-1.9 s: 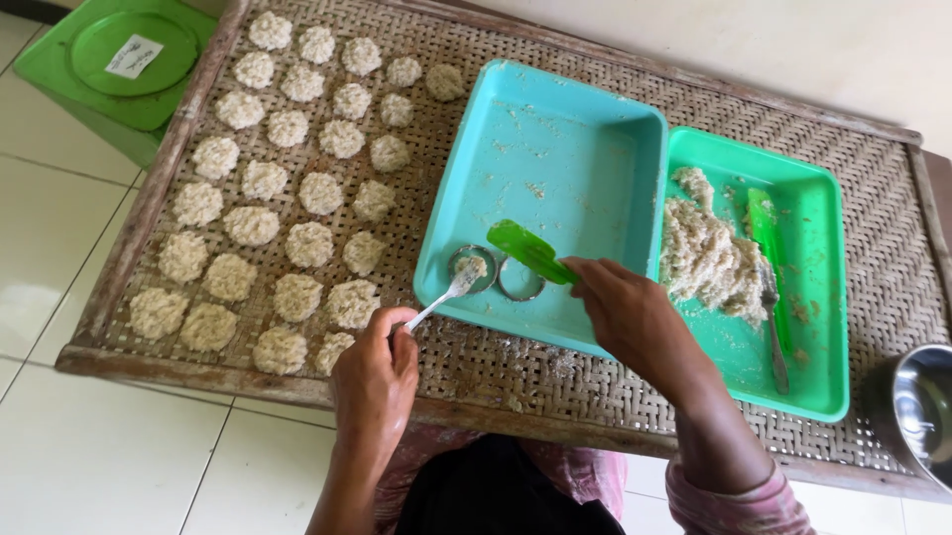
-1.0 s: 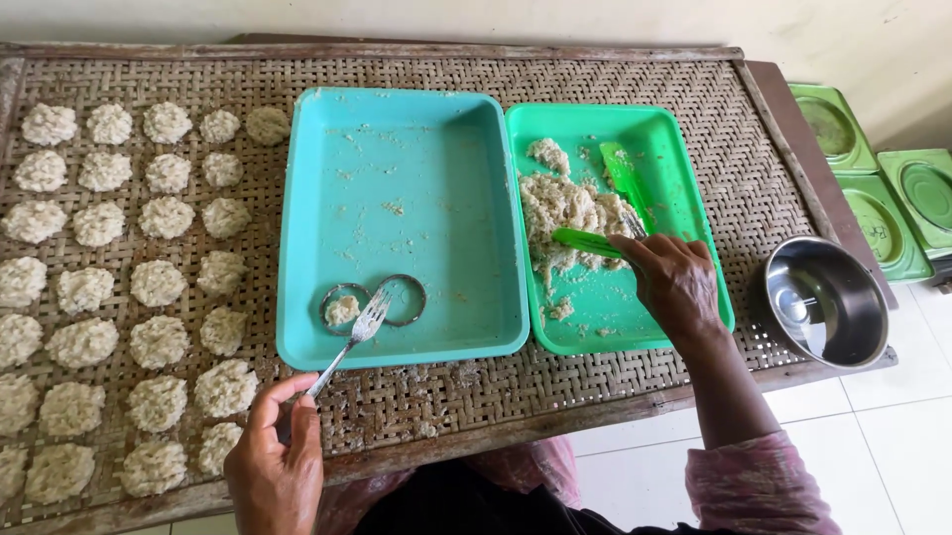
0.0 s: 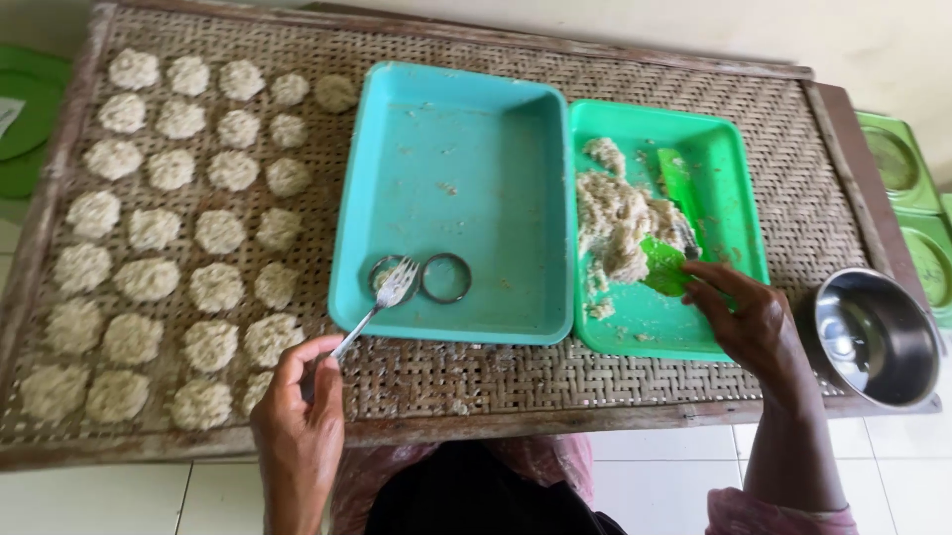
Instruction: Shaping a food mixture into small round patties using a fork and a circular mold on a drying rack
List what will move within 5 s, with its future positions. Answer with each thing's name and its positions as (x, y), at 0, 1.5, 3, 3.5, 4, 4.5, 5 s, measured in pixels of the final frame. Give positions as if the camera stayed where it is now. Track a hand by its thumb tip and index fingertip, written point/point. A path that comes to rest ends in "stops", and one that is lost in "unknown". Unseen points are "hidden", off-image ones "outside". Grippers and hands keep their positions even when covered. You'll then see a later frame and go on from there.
light silver fork: (373, 311) (429, 314) (398, 324) (431, 323) (432, 325) (426, 331) (425, 332)
green plastic spatula with loop handle: (687, 279) (493, 265) (654, 281) (658, 319) (652, 287) (653, 263) (671, 281)
left hand: (329, 370)/(336, 346) (392, 355)/(395, 338) (354, 377)/(361, 356) (385, 371)/(392, 350) (384, 376)/(393, 356) (378, 382)/(387, 361) (379, 384)/(385, 361)
right hand: (688, 296)/(686, 266) (522, 265)/(497, 253) (670, 292)/(663, 262) (667, 322)/(668, 316) (650, 284)/(648, 280) (651, 278)/(631, 269) (688, 290)/(663, 278)

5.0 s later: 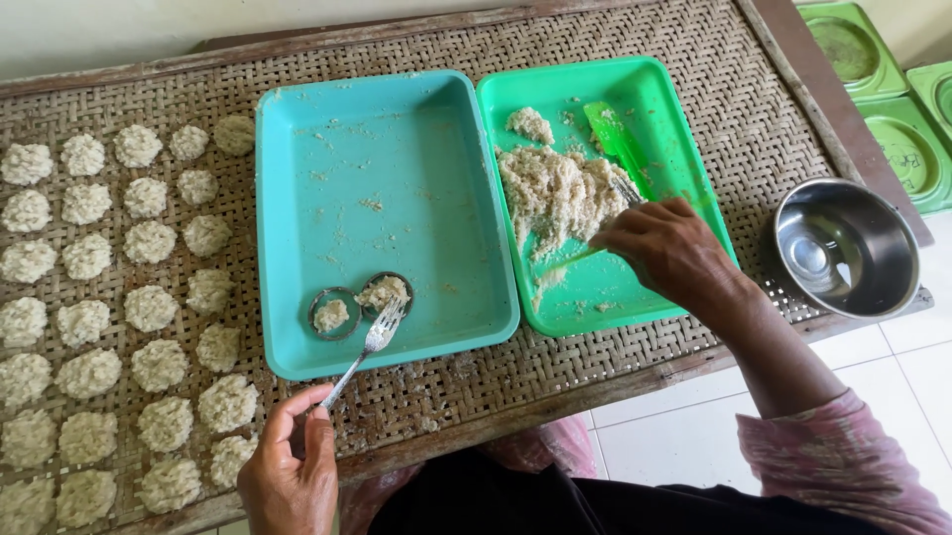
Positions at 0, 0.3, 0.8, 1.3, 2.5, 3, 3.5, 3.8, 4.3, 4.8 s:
light silver fork: (363, 357) (362, 358) (353, 358) (315, 368) (286, 374) (296, 371) (302, 368) (289, 368) (305, 369) (278, 378)
green plastic spatula with loop handle: (602, 244) (604, 236) (588, 286) (584, 289) (285, 338) (301, 328) (274, 338) (501, 294) (631, 288) (612, 317)
dark metal fork: (629, 195) (629, 195) (629, 195) (629, 195) (629, 195) (629, 195) (629, 195) (629, 195) (629, 195) (648, 220)
left hand: (323, 421)/(326, 396) (319, 424)/(325, 398) (314, 423)/(317, 398) (275, 438)/(279, 410) (265, 431)/(263, 413) (278, 426)/(270, 409) (279, 421)/(279, 405) (263, 435)/(268, 409) (270, 440)/(272, 413) (251, 448)/(254, 421)
right hand: (621, 249)/(593, 243) (609, 235)/(610, 233) (587, 290)/(587, 287) (599, 286)/(607, 299) (387, 304)/(359, 290) (403, 295)/(365, 283) (388, 306)/(361, 287) (604, 275)/(586, 256) (650, 259)/(664, 251) (677, 237)/(684, 235)

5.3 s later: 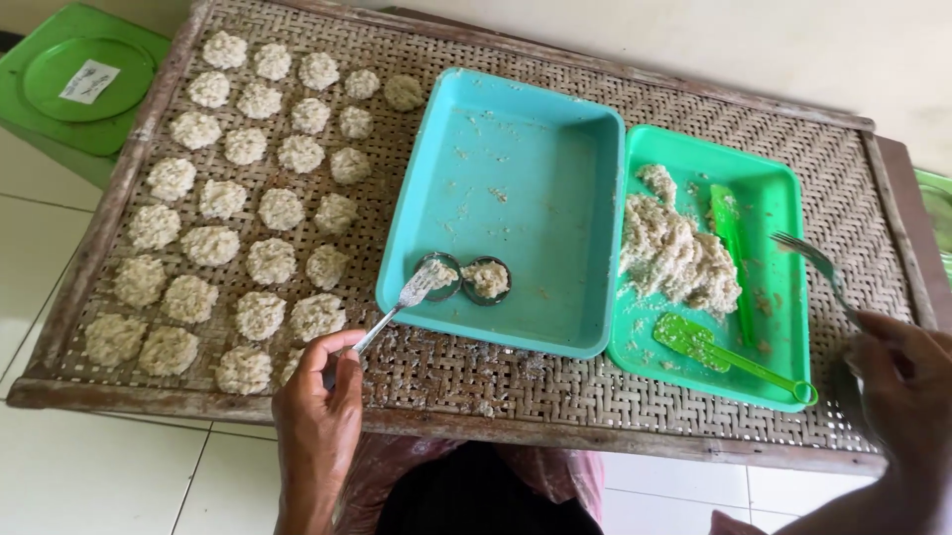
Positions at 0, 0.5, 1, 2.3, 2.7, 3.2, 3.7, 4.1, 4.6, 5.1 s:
light silver fork: (393, 312) (385, 297) (362, 300) (405, 318) (406, 310) (393, 307) (404, 311) (419, 304) (407, 310) (416, 316)
dark metal fork: (836, 288) (549, 219) (498, 247) (514, 254) (522, 259) (514, 255) (487, 260) (494, 264) (521, 265) (493, 269)
left hand: (354, 362)/(358, 338) (350, 340)/(354, 324) (329, 353)/(326, 330) (373, 363)/(373, 342) (372, 350)/(370, 334) (360, 348)/(357, 332) (370, 353)/(367, 333) (385, 340)/(384, 324) (373, 351)/(371, 329) (381, 356)/(381, 334)
right hand: (861, 346)/(865, 318) (587, 227)/(606, 213) (524, 260)/(529, 245) (552, 257)/(555, 241) (560, 254)/(560, 246) (541, 267)/(547, 259) (511, 268)/(507, 257) (516, 270)/(513, 264) (546, 266)/(542, 254) (509, 272)/(507, 260)

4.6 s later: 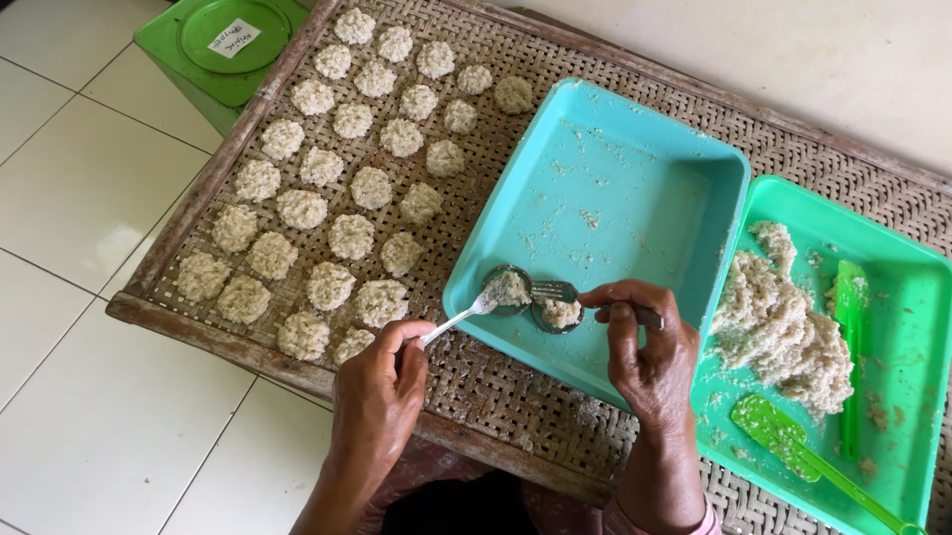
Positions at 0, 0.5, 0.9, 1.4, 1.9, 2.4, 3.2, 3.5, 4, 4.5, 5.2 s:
light silver fork: (461, 317) (469, 325) (472, 325) (468, 317) (471, 324) (431, 306) (454, 309) (458, 309) (455, 316) (455, 316) (445, 314)
dark metal fork: (592, 300) (560, 298) (563, 292) (574, 290) (588, 285) (551, 296) (545, 288) (551, 292) (546, 286) (545, 283) (575, 287)
left hand: (420, 351)/(423, 329) (427, 357)/(431, 336) (430, 357)/(433, 338) (427, 348)/(428, 330) (429, 356)/(432, 336) (389, 347)/(395, 324) (419, 338)/(419, 321) (424, 340)/(423, 321) (417, 351)/(418, 328) (413, 353)/(416, 331) (402, 350)/(407, 330)
right hand: (617, 304)/(616, 291) (576, 302)/(576, 289) (592, 295)/(590, 289) (593, 295)/(591, 286) (613, 289)/(613, 283) (579, 302)/(580, 296) (569, 300)/(569, 290) (576, 300)/(575, 292) (565, 297)/(568, 286) (562, 294)/(566, 286) (602, 292)/(603, 285)

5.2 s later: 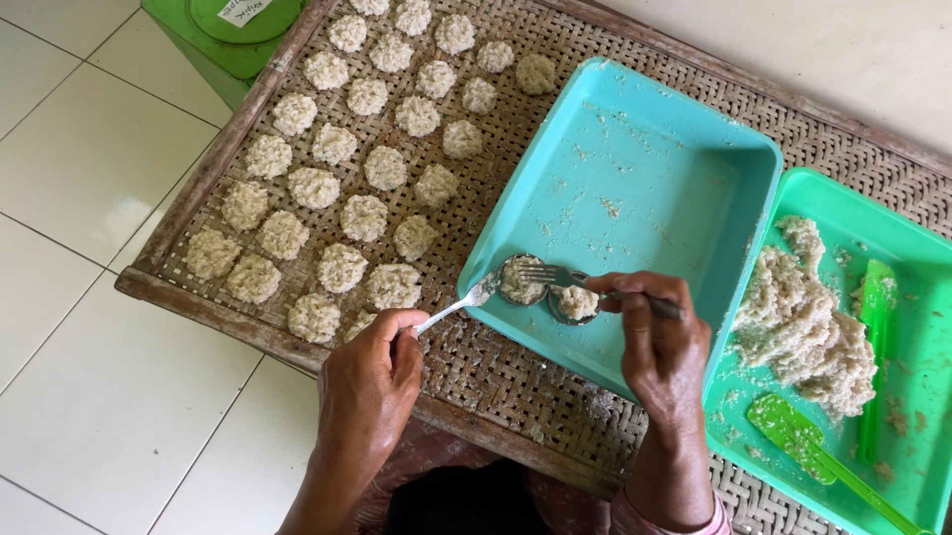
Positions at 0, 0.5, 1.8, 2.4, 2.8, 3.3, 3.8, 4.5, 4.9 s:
light silver fork: (457, 306) (461, 307) (478, 312) (475, 305) (500, 311) (514, 307) (521, 318) (534, 322) (539, 310)
dark metal fork: (595, 285) (571, 279) (598, 290) (605, 279) (658, 293) (649, 299) (638, 298) (674, 304) (644, 293)
left hand: (412, 342)/(417, 321) (417, 344)/(420, 322) (435, 339)/(437, 321) (434, 339)/(437, 317) (455, 345)/(458, 322) (472, 334)/(473, 317) (473, 348)/(479, 329) (480, 349)/(489, 328) (492, 334)/(498, 314)
right hand: (624, 292)/(625, 285) (594, 286)/(596, 281) (620, 288)/(621, 287) (629, 286)/(634, 282) (702, 288)/(699, 286) (670, 291)/(668, 288) (666, 294)/(657, 289) (698, 297)/(692, 290) (660, 295)/(655, 289)

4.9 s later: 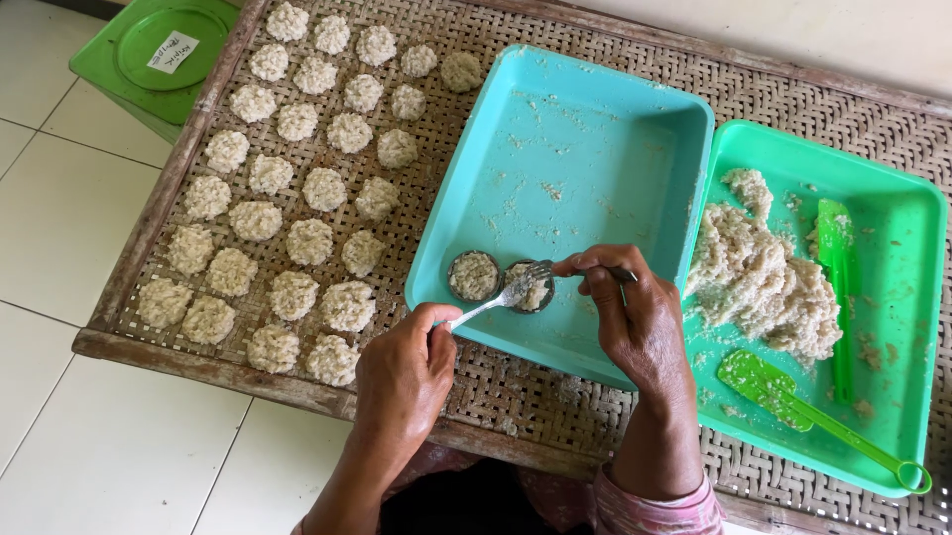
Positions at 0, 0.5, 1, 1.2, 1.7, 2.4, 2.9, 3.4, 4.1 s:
light silver fork: (489, 305) (485, 304) (481, 299) (475, 299) (483, 304) (479, 319) (488, 323) (486, 325) (474, 318)
dark metal fork: (574, 270) (577, 265) (586, 264) (580, 267) (597, 271) (609, 272) (597, 277) (604, 282) (602, 266)
left hand: (447, 336)/(449, 316) (446, 336)/(448, 316) (442, 330)/(443, 309) (436, 328)/(436, 311) (443, 335)/(444, 313) (432, 354)/(435, 331) (440, 356)/(443, 333) (441, 354)/(443, 332) (428, 350)/(434, 333)
right hand: (590, 270)/(584, 265) (600, 266)/(594, 261) (611, 266)/(605, 265) (601, 269)/(593, 265) (615, 263)/(608, 262) (636, 270)/(627, 265) (619, 271)/(609, 270) (631, 273)/(619, 272) (627, 257)/(623, 256)

